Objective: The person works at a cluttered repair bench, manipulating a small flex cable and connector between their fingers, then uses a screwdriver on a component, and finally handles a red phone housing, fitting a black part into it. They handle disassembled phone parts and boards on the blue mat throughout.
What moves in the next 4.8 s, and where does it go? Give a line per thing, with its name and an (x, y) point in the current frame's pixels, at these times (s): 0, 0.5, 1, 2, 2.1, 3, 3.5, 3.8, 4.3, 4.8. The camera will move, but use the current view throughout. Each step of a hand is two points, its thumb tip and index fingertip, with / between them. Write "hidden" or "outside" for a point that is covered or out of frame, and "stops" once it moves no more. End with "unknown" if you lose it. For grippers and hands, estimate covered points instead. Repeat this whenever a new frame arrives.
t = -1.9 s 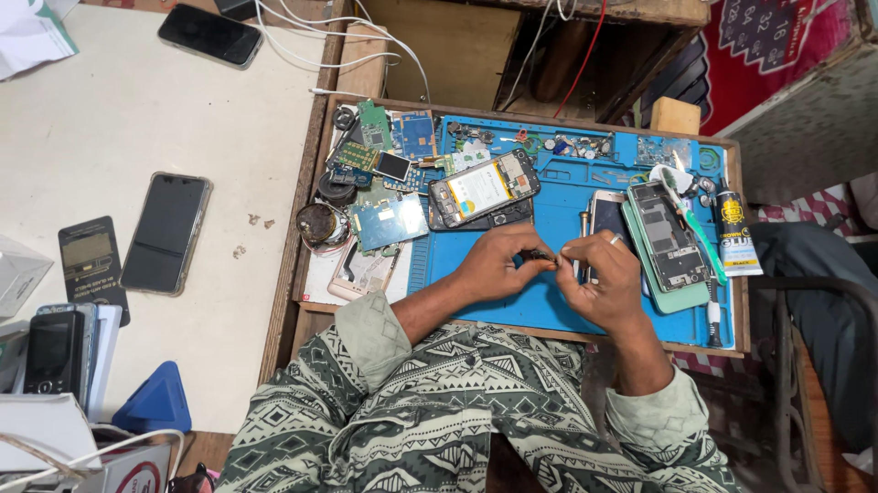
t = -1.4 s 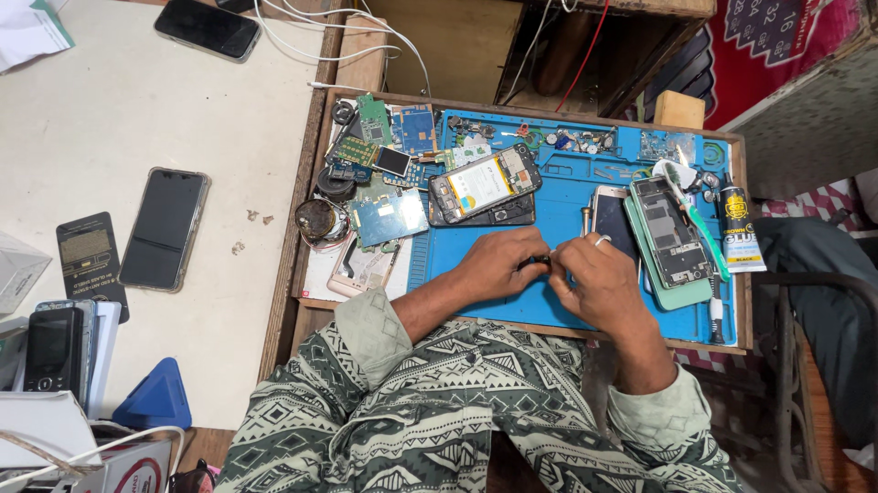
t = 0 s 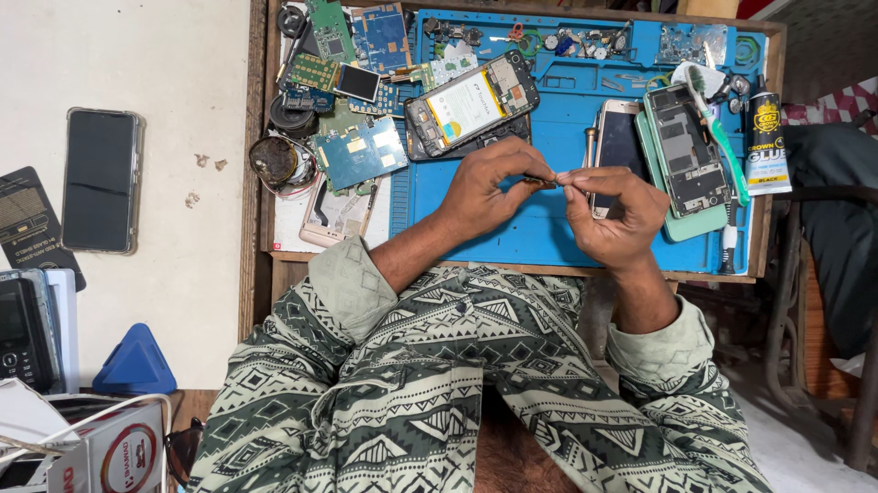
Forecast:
small green circuit board with flex connector: (546, 182) (544, 181) (541, 176) (540, 169) (542, 168) (538, 179) (534, 170) (546, 165) (545, 161) (530, 160)
left hand: (542, 187)/(548, 177) (542, 185)/(547, 177) (542, 181)/(548, 171) (548, 181)/(551, 167) (549, 182)/(552, 168) (550, 188)/(555, 173) (544, 181)/(545, 165) (541, 178)/(542, 163) (546, 180)/(531, 163) (543, 172)/(531, 153)
right hand: (568, 184)/(581, 181) (564, 185)/(579, 185) (567, 179)/(580, 178) (563, 173)/(574, 167) (563, 174)/(573, 167) (616, 98)/(624, 94) (633, 78)/(629, 60) (602, 164)/(604, 155) (593, 173)/(596, 167) (632, 95)/(643, 77)

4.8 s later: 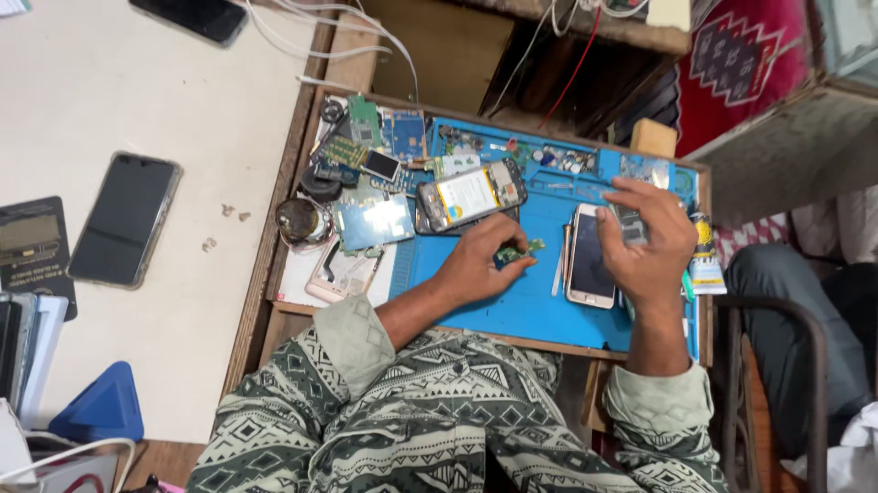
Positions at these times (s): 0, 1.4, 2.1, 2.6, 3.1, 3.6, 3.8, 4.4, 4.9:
red and black keypad phone: hidden hidden (720, 21) (721, 175) (567, 213) (499, 219) (501, 226) stops
black phone back cover: hidden hidden hidden hidden hidden (493, 221) (495, 228) (499, 231) (512, 230)
left hand: (529, 262)/(520, 245) (519, 262)/(521, 252) (516, 256)/(516, 246) (497, 234)/(502, 220) (512, 256)/(509, 202) (506, 240)/(479, 174) (506, 243)/(480, 177) (514, 252)/(490, 181) (513, 252)/(489, 181)

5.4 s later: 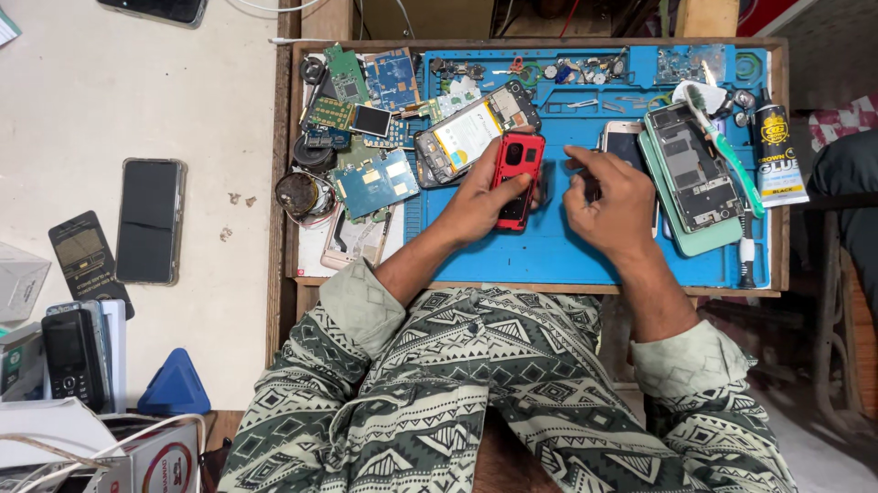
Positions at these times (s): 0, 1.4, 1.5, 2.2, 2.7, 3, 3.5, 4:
black phone back cover: (587, 183) (620, 136) (610, 142) stops
left hand: (527, 175)/(532, 132) (475, 140)/(537, 125) (510, 155)/(532, 122) (522, 194)/(529, 116) (483, 142)/(526, 116) (489, 148)/(530, 123) (491, 178)/(532, 135) (469, 151)/(526, 129)
right hand: (575, 179)/(568, 146) (656, 152)/(669, 120) (664, 155)/(670, 125) (653, 152)/(659, 134) (517, 231)/(536, 171) (510, 230)/(527, 169) (506, 231)/(529, 177) (523, 216)/(546, 201)

